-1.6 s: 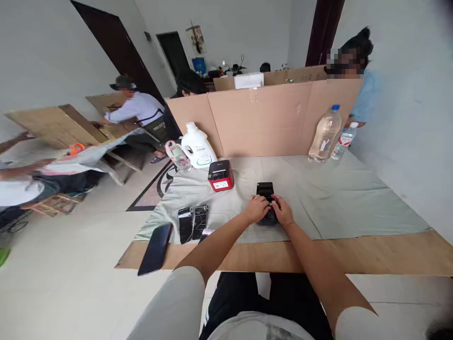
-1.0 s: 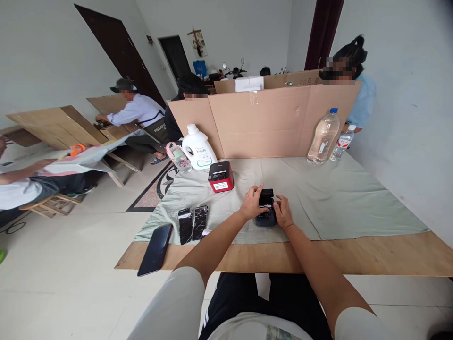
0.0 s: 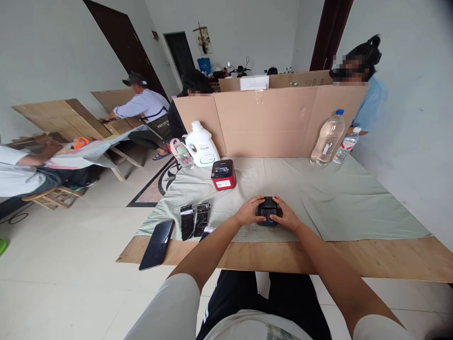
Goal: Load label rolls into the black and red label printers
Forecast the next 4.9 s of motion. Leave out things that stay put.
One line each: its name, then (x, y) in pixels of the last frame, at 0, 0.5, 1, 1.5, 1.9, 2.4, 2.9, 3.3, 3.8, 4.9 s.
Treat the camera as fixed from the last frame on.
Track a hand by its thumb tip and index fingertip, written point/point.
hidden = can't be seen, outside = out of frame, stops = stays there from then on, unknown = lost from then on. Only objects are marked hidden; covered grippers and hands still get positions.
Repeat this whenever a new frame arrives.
black label printer: (268, 212) (268, 211) (266, 211) (272, 201) (321, 170) (323, 178) stops
red label printer with black lid: (224, 175) (224, 175) (224, 175) (224, 175) (224, 175) (224, 175) (230, 174) (271, 196) stops
left hand: (266, 221)/(267, 201) (266, 220)/(267, 203) (261, 216)/(255, 200) (261, 222)/(265, 209) (269, 234)/(275, 222) (217, 178)/(214, 175) (222, 170)/(223, 167) (262, 194)/(259, 188) (260, 191)/(259, 185) (259, 199)/(261, 182)
right hand: (271, 216)/(272, 198) (271, 216)/(272, 199) (266, 211)/(271, 197) (266, 210)/(273, 193) (310, 175)/(321, 167) (278, 172)/(283, 165) (236, 174)/(238, 167) (284, 201)/(284, 192) (277, 195)/(285, 191) (276, 202)/(287, 193)

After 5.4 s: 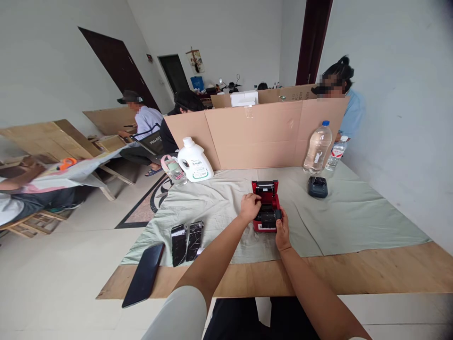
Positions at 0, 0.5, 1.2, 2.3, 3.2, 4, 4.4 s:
label roll with long black strip: (195, 240) (195, 240) (195, 240) (208, 225) (264, 213) stops
label roll with long black strip: (267, 208) (268, 209) (218, 233) (214, 225) stops
left hand: (261, 203)/(263, 200) (276, 202)/(272, 201) (218, 222)/(221, 218) (207, 225)/(214, 221) (268, 209)/(268, 205) (267, 200)/(271, 200) (250, 180)/(256, 178)
right hand: (279, 220)/(281, 208) (280, 219)/(281, 207) (279, 219)/(281, 208) (278, 218)/(280, 208) (267, 225)/(263, 219) stops

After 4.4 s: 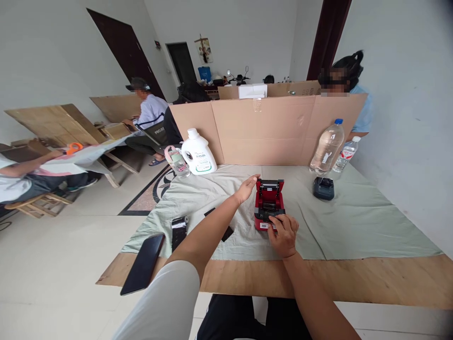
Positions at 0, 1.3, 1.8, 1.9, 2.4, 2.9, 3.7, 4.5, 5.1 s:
black label printer: (323, 188) (323, 188) (323, 188) (323, 188) (323, 188) (322, 183) (277, 212) (265, 222) (266, 221)
red label printer with black lid: (269, 207) (269, 209) (264, 202) (253, 190) (216, 182) stops
label roll with long black strip: (219, 224) (219, 224) (219, 224) (219, 224) (219, 224) (219, 222) (234, 241) (240, 241) (242, 240)
left hand: (255, 176)/(261, 174) (262, 223)/(262, 208) (251, 206)/(257, 197) unknown
right hand: (272, 224)/(269, 218) (272, 223)/(276, 215) (263, 215)/(272, 199) (252, 205)/(260, 189) (215, 195)/(221, 181) (309, 187)/(333, 180) (274, 220)/(290, 209) (272, 220)/(270, 227) (269, 228)/(275, 214)

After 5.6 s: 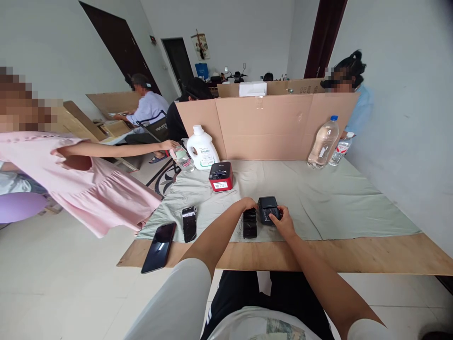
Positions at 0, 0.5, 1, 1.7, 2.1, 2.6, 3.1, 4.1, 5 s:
label roll with long black strip: (250, 222) (243, 229) stops
white label roll with short dark strip: (211, 239) (211, 239) (211, 239) (211, 239) (211, 239) (212, 242) (264, 211) (269, 208) (268, 207)
label roll with glossy dark strip: hidden hidden hidden (271, 208) (223, 222) hidden hidden (205, 230) (205, 230)
left hand: (258, 209)/(255, 209) (254, 214)/(251, 209) (266, 203)/(268, 199) (268, 206)/(268, 200) (219, 217)/(220, 211) (215, 234)/(219, 233) (264, 211)/(263, 204) (269, 203)/(269, 199) (270, 202)/(268, 198)
right hand: (271, 214)/(277, 207) (273, 212)/(274, 197) (272, 214)/(273, 200) (266, 220)/(275, 201) (267, 219)/(274, 202) (267, 219)/(274, 202) (265, 220)/(269, 206) stops

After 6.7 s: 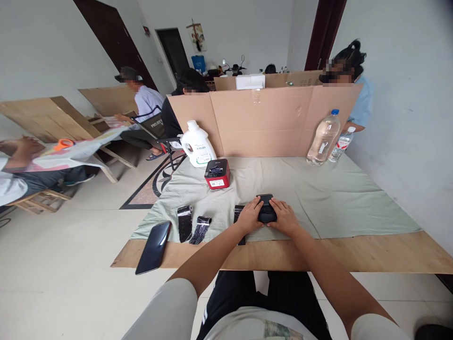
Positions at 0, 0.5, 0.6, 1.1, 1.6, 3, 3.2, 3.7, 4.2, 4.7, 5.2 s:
black label printer: (266, 209) (265, 208) (265, 208) (289, 183) (316, 174) stops
red label printer with black lid: (217, 175) (217, 175) (217, 175) (217, 175) (217, 175) (266, 193) (270, 203) stops
left hand: (261, 225)/(264, 203) (261, 223)/(260, 202) (259, 225)/(257, 206) (257, 234)/(264, 223) (259, 241)/(265, 227) (253, 195)/(250, 190) (259, 205)/(256, 199) (259, 201)/(256, 193) (257, 207)/(261, 193) (258, 206)/(257, 185) (270, 201)/(271, 199)
right hand: (269, 222)/(268, 201) (265, 222)/(269, 200) (264, 221)/(271, 200) (283, 194)/(298, 180) (309, 182)/(328, 174) (279, 212)/(278, 196) (284, 223)/(282, 207) (284, 201)/(274, 203) (276, 211)/(286, 202) (275, 211)/(286, 201) (280, 217)/(285, 205)

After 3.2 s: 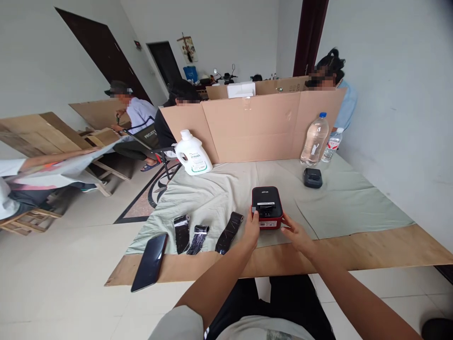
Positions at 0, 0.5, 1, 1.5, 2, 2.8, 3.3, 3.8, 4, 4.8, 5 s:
label roll with long black strip: hidden hidden hidden (266, 208) (266, 208) (238, 220) (202, 226) (207, 218) stops
label roll with long black strip: (229, 232) (229, 232) (229, 232) (229, 232) (229, 232) (229, 232) (229, 232) (229, 237) (246, 216) (267, 208) (267, 210)
left hand: (256, 210)/(252, 203) (255, 206)/(252, 198) (254, 212)/(258, 197) (255, 211)/(253, 190) (266, 205)/(268, 203) (236, 212)/(241, 205) (210, 219)/(214, 211) (232, 221)/(240, 217) (241, 213)/(248, 207) (265, 203)/(266, 199) (267, 204)/(267, 200)
right hand: (281, 226)/(278, 210) (280, 204)/(271, 207) (273, 215)/(282, 204) (272, 215)/(282, 204) (278, 220)/(281, 208) (277, 219)/(282, 207) (276, 219)/(282, 207) stops

